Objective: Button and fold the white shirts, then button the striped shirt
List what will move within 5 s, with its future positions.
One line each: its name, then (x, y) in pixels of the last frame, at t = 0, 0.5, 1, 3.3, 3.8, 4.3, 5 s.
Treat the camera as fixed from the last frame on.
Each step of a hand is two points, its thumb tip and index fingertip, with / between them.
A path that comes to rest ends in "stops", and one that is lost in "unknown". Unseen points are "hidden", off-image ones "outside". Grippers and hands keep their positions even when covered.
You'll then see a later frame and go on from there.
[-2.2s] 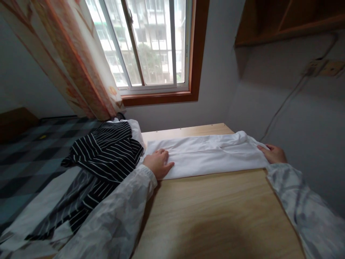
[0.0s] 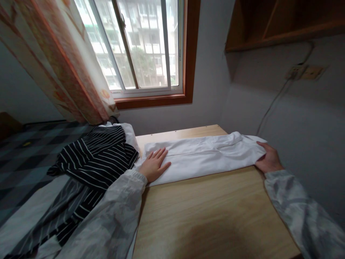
left hand: (170, 163)/(169, 151) (170, 164)/(169, 152) (153, 156)/(147, 155) unknown

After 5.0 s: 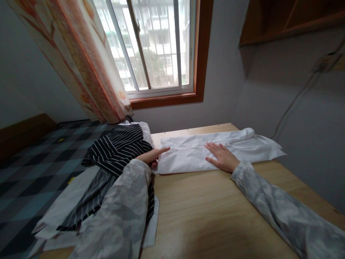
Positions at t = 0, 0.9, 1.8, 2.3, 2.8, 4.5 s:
left hand: (170, 148)/(166, 158) (173, 150)/(172, 153) (170, 163)/(173, 157) (174, 170)/(178, 161) (170, 158)/(167, 161) (173, 147)/(170, 149)
right hand: (207, 158)/(204, 146) (213, 154)/(211, 143) stops

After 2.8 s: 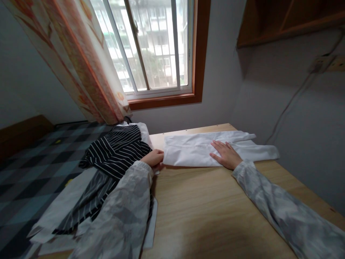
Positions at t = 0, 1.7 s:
left hand: (169, 159)/(165, 162) (172, 148)/(169, 150)

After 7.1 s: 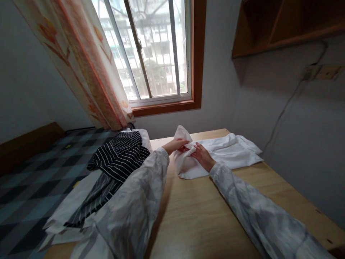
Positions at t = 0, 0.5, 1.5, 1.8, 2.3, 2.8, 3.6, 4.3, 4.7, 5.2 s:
white collared shirt: (217, 153) (221, 152) (224, 156) (223, 157) (222, 157) (200, 156) (209, 154) stops
right hand: (195, 143)/(186, 146) (195, 146)/(196, 149) (208, 149)/(208, 140) (204, 152)/(206, 138) (199, 166)/(196, 153) (189, 161)/(187, 149) (195, 148)/(195, 142) (196, 147)/(196, 142) (186, 165)/(187, 152) (193, 157)/(195, 147)

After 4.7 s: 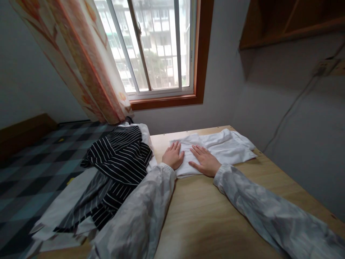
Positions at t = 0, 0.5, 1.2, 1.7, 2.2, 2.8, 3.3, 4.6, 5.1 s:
white collared shirt: (212, 151) (213, 150) (201, 152) (192, 157) (192, 153) (200, 154) (205, 154) stops
left hand: (183, 152)/(181, 144) (182, 149)/(173, 143) (174, 155)/(173, 156) (163, 155)/(159, 154) (164, 147)/(160, 145) (188, 132)/(181, 131) (200, 142)/(199, 139) (201, 159)/(201, 148) (206, 169)/(198, 149)
right hand: (189, 163)/(189, 149) (195, 155)/(198, 143) (192, 157)/(192, 147) (199, 160)/(197, 148) (187, 162)/(184, 149) (200, 141)/(192, 142) (208, 142)/(209, 139) (211, 150)/(206, 139) (202, 153)/(203, 141)

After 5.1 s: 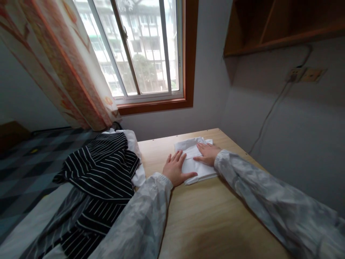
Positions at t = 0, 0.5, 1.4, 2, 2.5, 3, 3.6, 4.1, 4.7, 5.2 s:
white collared shirt: (195, 160) (196, 161) (192, 153) (193, 151) (193, 150) (195, 145) (191, 163) (192, 165) (188, 167) (189, 167)
left hand: (196, 174)/(188, 155) (198, 181)/(191, 155) (192, 173)/(191, 161) (176, 169)/(183, 162) (182, 162)/(183, 162) (179, 144)/(176, 147) (174, 151)/(169, 150) (172, 156)/(168, 153) (170, 158)/(171, 155) (170, 158)/(170, 156)
right hand: (192, 158)/(193, 146) (195, 147)/(198, 139) (213, 152)/(207, 146) (212, 157)/(209, 153) (211, 158)/(209, 154) (213, 135)/(216, 142) (199, 147)/(203, 141) (204, 149)/(208, 151) (186, 149)/(183, 148) (187, 155)/(181, 148)

